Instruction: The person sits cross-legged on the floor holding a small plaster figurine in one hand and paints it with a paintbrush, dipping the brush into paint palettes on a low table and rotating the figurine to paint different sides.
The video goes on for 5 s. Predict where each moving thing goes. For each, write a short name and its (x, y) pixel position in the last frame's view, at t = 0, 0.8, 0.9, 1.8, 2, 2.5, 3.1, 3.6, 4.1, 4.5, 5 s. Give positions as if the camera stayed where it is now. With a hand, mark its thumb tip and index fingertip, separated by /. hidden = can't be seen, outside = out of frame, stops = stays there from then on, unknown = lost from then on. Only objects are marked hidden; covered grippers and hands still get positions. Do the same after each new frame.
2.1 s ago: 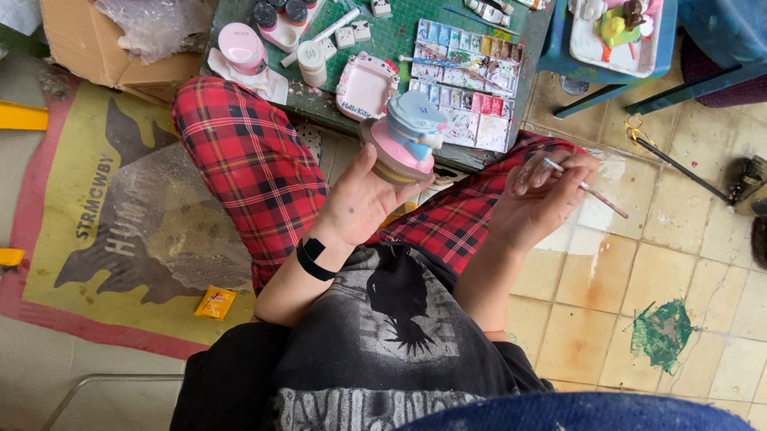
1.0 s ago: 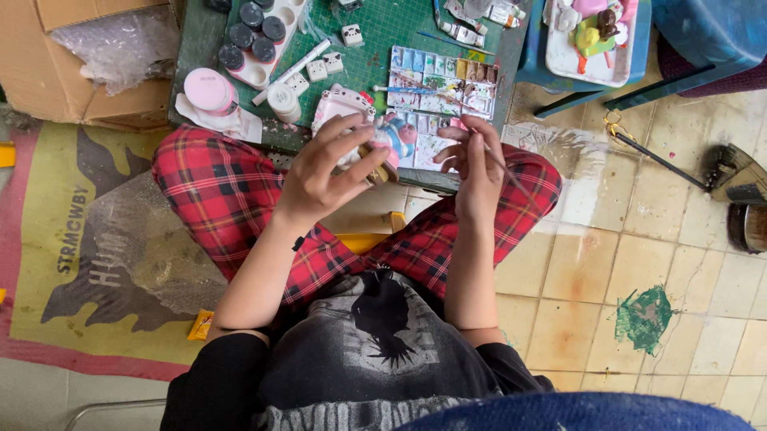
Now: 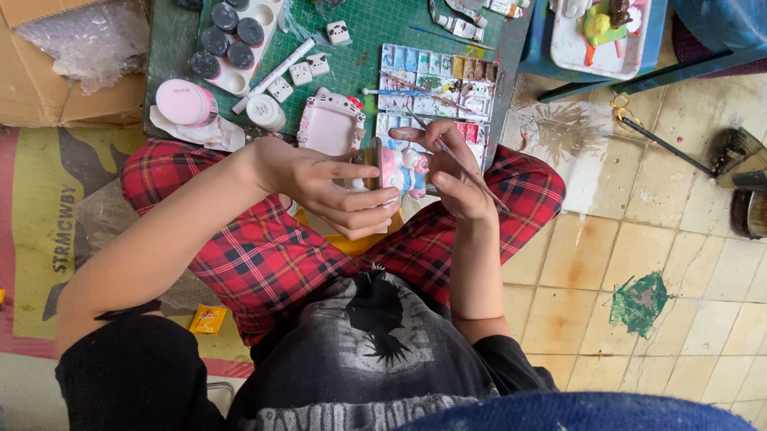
pink and blue plaster figurine: (386, 169) (375, 165) (378, 165) (364, 151) (359, 152) (373, 170) (376, 179) stops
pinkish-brown handled paintbrush: (463, 166) (453, 173) (456, 170) (454, 185) (486, 172) (506, 199) (492, 219) (491, 216) (491, 218) (492, 220) (484, 220)
left hand: (377, 202)/(390, 212) (375, 169)/(378, 199) (352, 169)/(329, 181) (358, 189)/(344, 84) (358, 189)/(337, 84) (378, 211)/(356, 117) (385, 223)/(366, 129) stops
right hand: (440, 179)/(429, 141) (411, 182)/(421, 144) (413, 177)/(423, 141) (397, 176)/(430, 140) (443, 142)/(467, 113) (475, 187)/(480, 174) (441, 197)/(463, 193) (438, 193)/(460, 189) (437, 193)/(459, 189) (440, 194)/(463, 191) (432, 188)/(455, 188)

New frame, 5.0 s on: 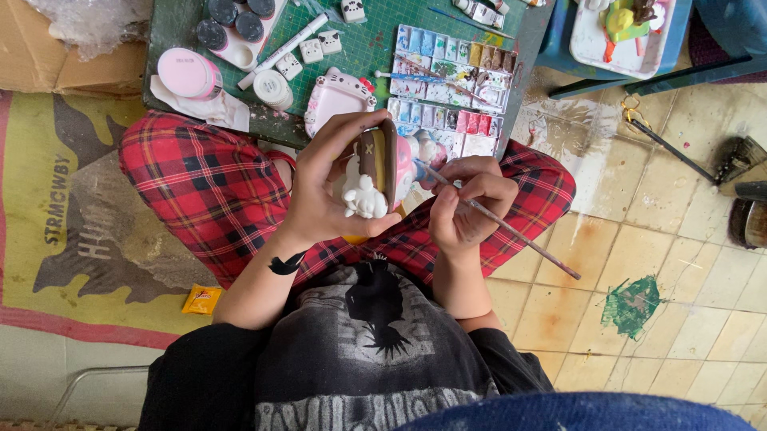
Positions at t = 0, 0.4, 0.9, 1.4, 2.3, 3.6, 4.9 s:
pink and blue plaster figurine: (388, 170) (388, 168) (386, 162) (384, 157) (386, 161) (378, 116) (347, 91)
pinkish-brown handled paintbrush: (497, 220) (500, 222) (526, 201) (503, 213) (501, 218) (532, 170) (576, 158)
left hand: (396, 214)/(380, 115) (397, 214)/(381, 114) (392, 205)/(376, 108) (391, 198)/(369, 102) (399, 203)/(371, 105) (368, 150)/(365, 53) (326, 105)/(348, 40)
right hand: (446, 183)/(469, 184) (449, 185)/(473, 187) (501, 182)/(518, 177) (456, 180)/(478, 181) (451, 177)/(468, 180) (522, 147)/(522, 144) (560, 136)/(556, 132)

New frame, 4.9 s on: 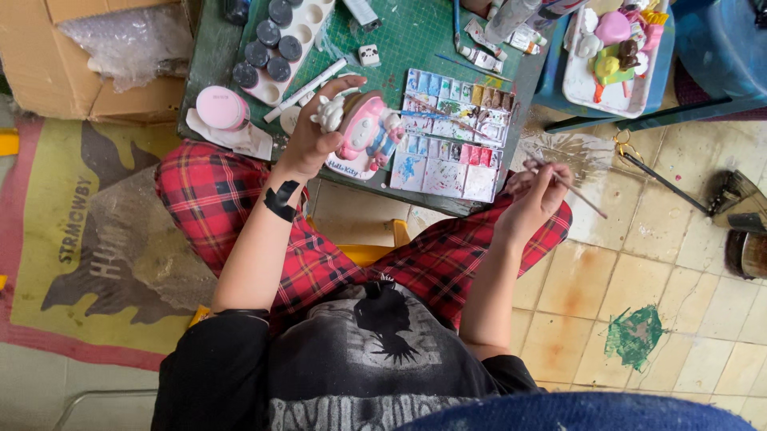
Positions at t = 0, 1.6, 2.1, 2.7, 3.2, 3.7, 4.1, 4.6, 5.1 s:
pink and blue plaster figurine: (358, 126) (306, 112) (304, 108) (288, 102) (142, 95) (120, 121) (147, 109) (150, 111) (251, 113)
red-handled paintbrush: hidden hidden hidden hidden (370, 110) (308, 149) (299, 167) (480, 183) (489, 183)
left hand: (340, 139)/(360, 83) (284, 128)/(299, 92) (282, 127)/(293, 88) (262, 125)/(272, 81) (102, 138)/(137, 86) (83, 160)/(115, 101) (105, 145)/(131, 88) (104, 149)/(147, 81) (225, 147)/(236, 88)

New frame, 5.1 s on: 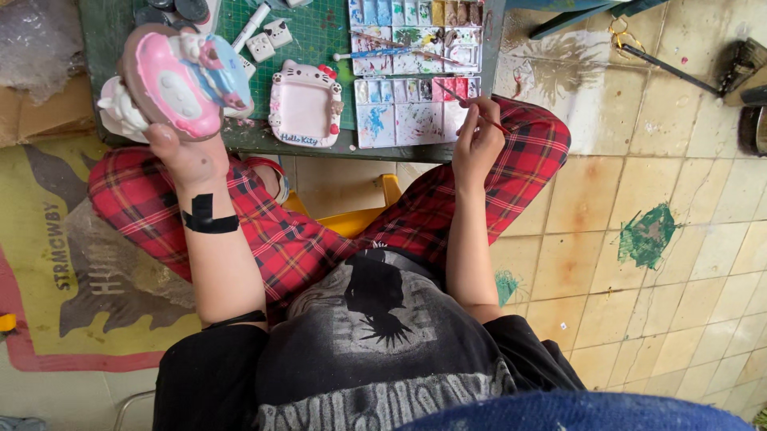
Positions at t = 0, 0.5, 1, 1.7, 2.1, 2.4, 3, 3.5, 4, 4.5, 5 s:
pink and blue plaster figurine: (176, 86) (183, 85) (278, 151) (360, 228) (374, 240) (379, 246) (378, 248) stops
red-handled paintbrush: (475, 110) (477, 109) (498, 81) (525, 179) (536, 213) (551, 206) (542, 196) (539, 197) (531, 195) (533, 197) (559, 242)
left hand: (156, 136)/(152, 59) (180, 129)/(142, 44) (274, 198)/(233, 102) (350, 278)/(323, 167) (371, 286)/(337, 189) (376, 291)/(342, 199) (377, 293)/(343, 205) (376, 294)/(346, 206) (377, 298)/(348, 210) stops
right hand: (476, 106)/(471, 104) (479, 104)/(474, 102) (491, 70)/(489, 77) (526, 170)/(514, 162) (507, 222)/(486, 207) (497, 222)/(480, 209) (484, 201)/(473, 201) (490, 204)/(476, 204) (486, 201)/(473, 206) (491, 211)/(477, 211) (492, 246)/(484, 224)

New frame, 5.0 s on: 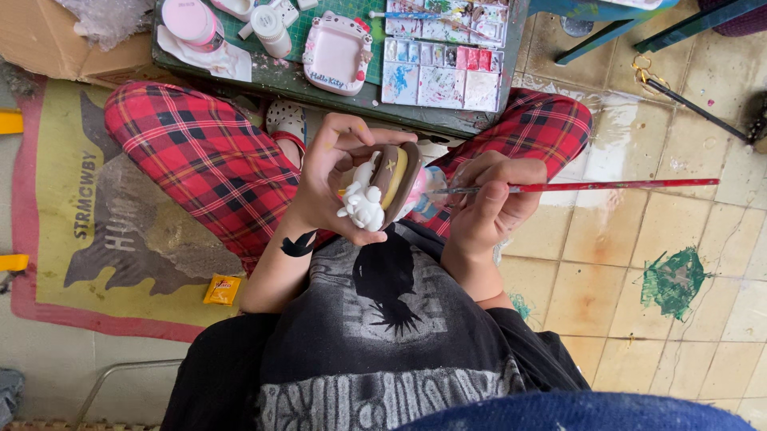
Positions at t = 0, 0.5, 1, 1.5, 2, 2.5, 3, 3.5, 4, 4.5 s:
pink and blue plaster figurine: (392, 187) (392, 188) (332, 156) (320, 140) (357, 143) (388, 158) stops
red-handled paintbrush: (573, 186) (576, 166) (516, 41) (505, 47) (545, 69) (545, 124) (532, 121) stops
left hand: (383, 237)/(364, 140) (381, 238)/(362, 141) (327, 203)/(304, 107) (313, 180)/(289, 92) (344, 183)/(328, 102) (376, 197)/(359, 112) (381, 194)/(359, 116) stops
right hand: (502, 183)/(497, 173) (517, 160)/(505, 163) (486, 40)/(494, 43) (478, 46)/(485, 48) (545, 62)/(523, 68) (467, 136)/(464, 136) (457, 141)/(457, 142) (460, 134)/(458, 133) (470, 134)/(466, 135) (455, 137)/(454, 135)

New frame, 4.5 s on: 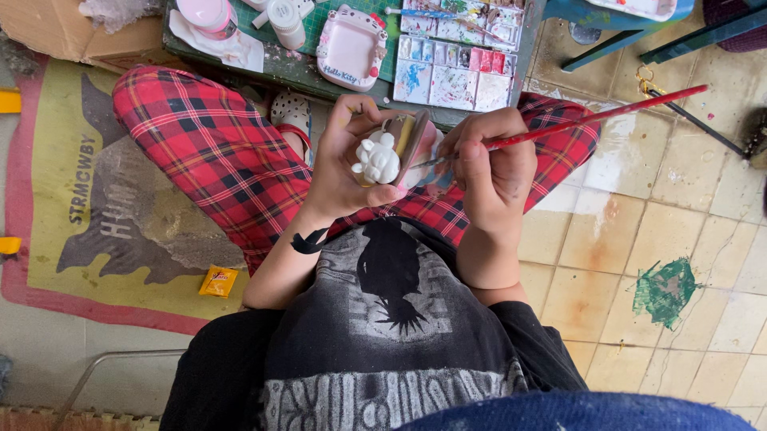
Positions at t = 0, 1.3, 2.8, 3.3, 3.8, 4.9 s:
pink and blue plaster figurine: (405, 153) (336, 119) (373, 141) (385, 143) (351, 125) (344, 127)
red-handled paintbrush: (556, 127) (560, 61) (542, 116) (536, 128) (564, 73) (522, 81)
left hand: (400, 191)/(379, 115) (323, 161)/(304, 92) (356, 176)/(341, 101) (376, 181)/(356, 106) (334, 163)/(318, 95) (328, 166)/(310, 94)
right hand: (474, 139)/(472, 137) (527, 40)/(528, 42) (496, 115)/(494, 111) (442, 141)/(452, 141) (533, 50)/(531, 55) (501, 64)/(505, 62)

